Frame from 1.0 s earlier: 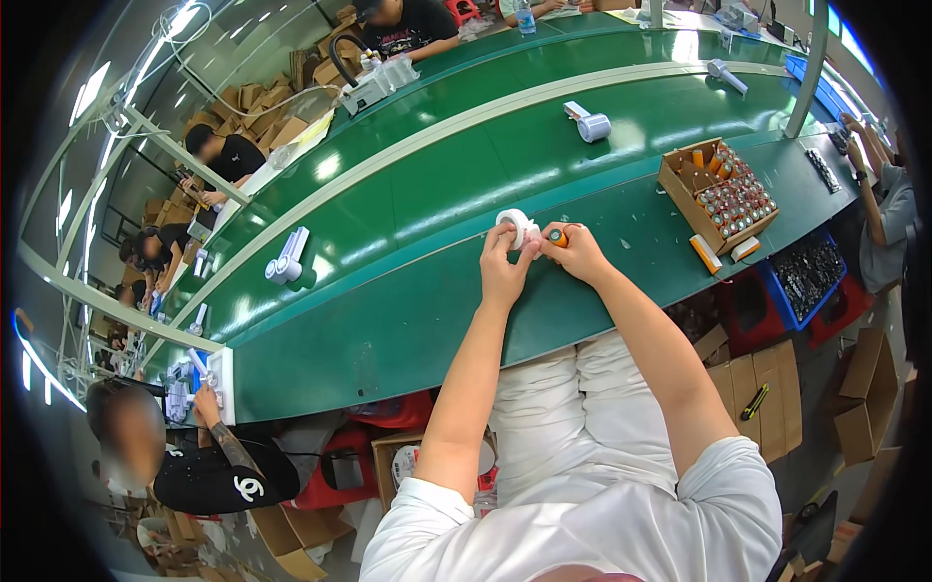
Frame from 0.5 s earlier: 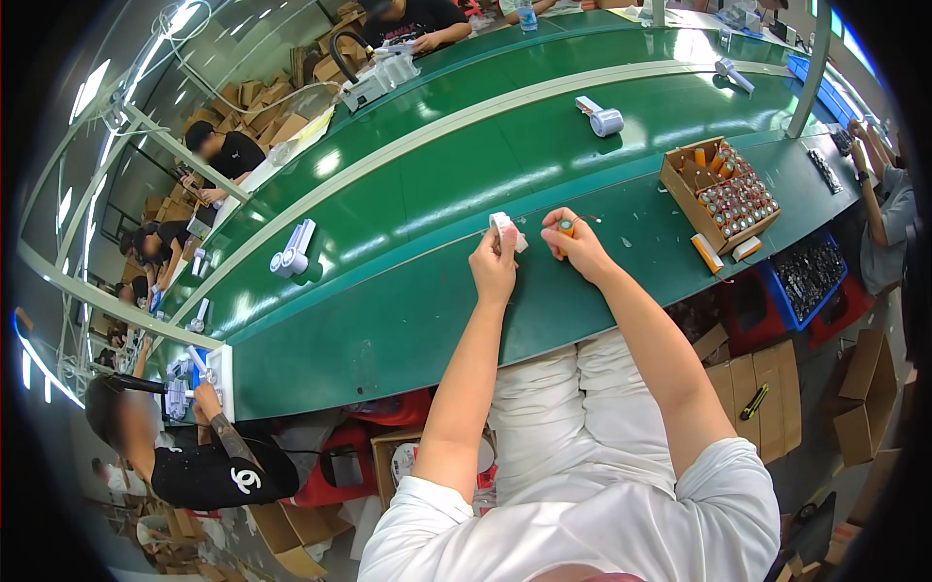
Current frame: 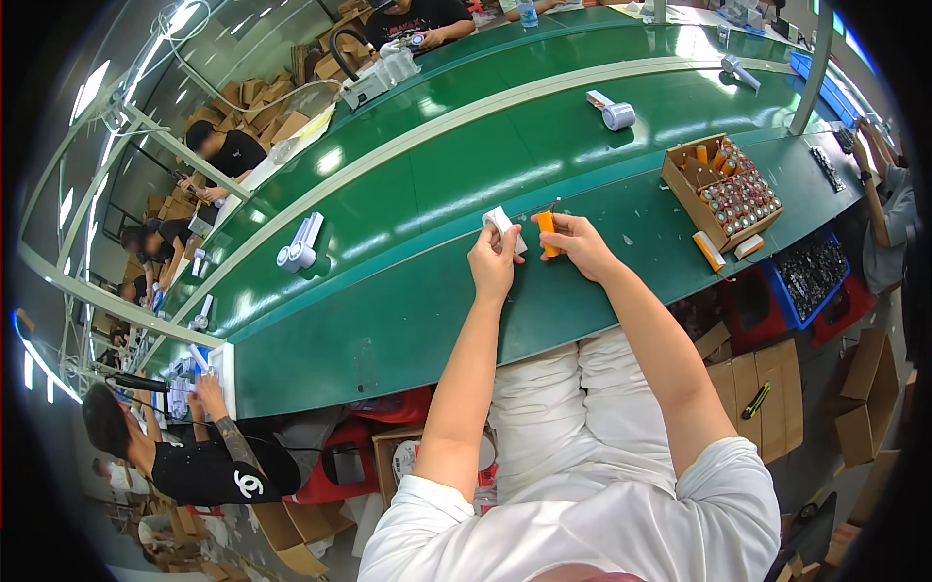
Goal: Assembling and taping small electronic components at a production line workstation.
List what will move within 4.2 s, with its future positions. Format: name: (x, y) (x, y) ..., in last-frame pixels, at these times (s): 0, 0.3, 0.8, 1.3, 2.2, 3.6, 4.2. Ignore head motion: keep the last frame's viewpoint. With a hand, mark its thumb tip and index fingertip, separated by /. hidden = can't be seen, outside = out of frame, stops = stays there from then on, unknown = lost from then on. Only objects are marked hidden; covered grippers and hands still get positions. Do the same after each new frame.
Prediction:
white tape roll: (501, 227) (503, 225) (514, 227) (520, 225) (542, 243) (339, 311) (339, 311)
orange cylindrical battery: (548, 233) (542, 228) (541, 235) (571, 210) (567, 210) (592, 187) (595, 180)
lavender handheld fan housing: (307, 243) (307, 243) (307, 243) (307, 243) (307, 243) (357, 193) (504, 208)
left hand: (513, 226)/(512, 222) (520, 228)/(518, 222) (532, 245)/(523, 234) (534, 242)/(526, 231) (537, 263)/(548, 249) (380, 221)/(357, 211) (503, 252)/(507, 236)
right hand: (542, 235)/(533, 223) (540, 235)/(543, 217) (538, 241)/(543, 222) (570, 207)/(570, 198) (559, 212)/(570, 204) (590, 178)/(588, 177) (597, 172)/(592, 170)

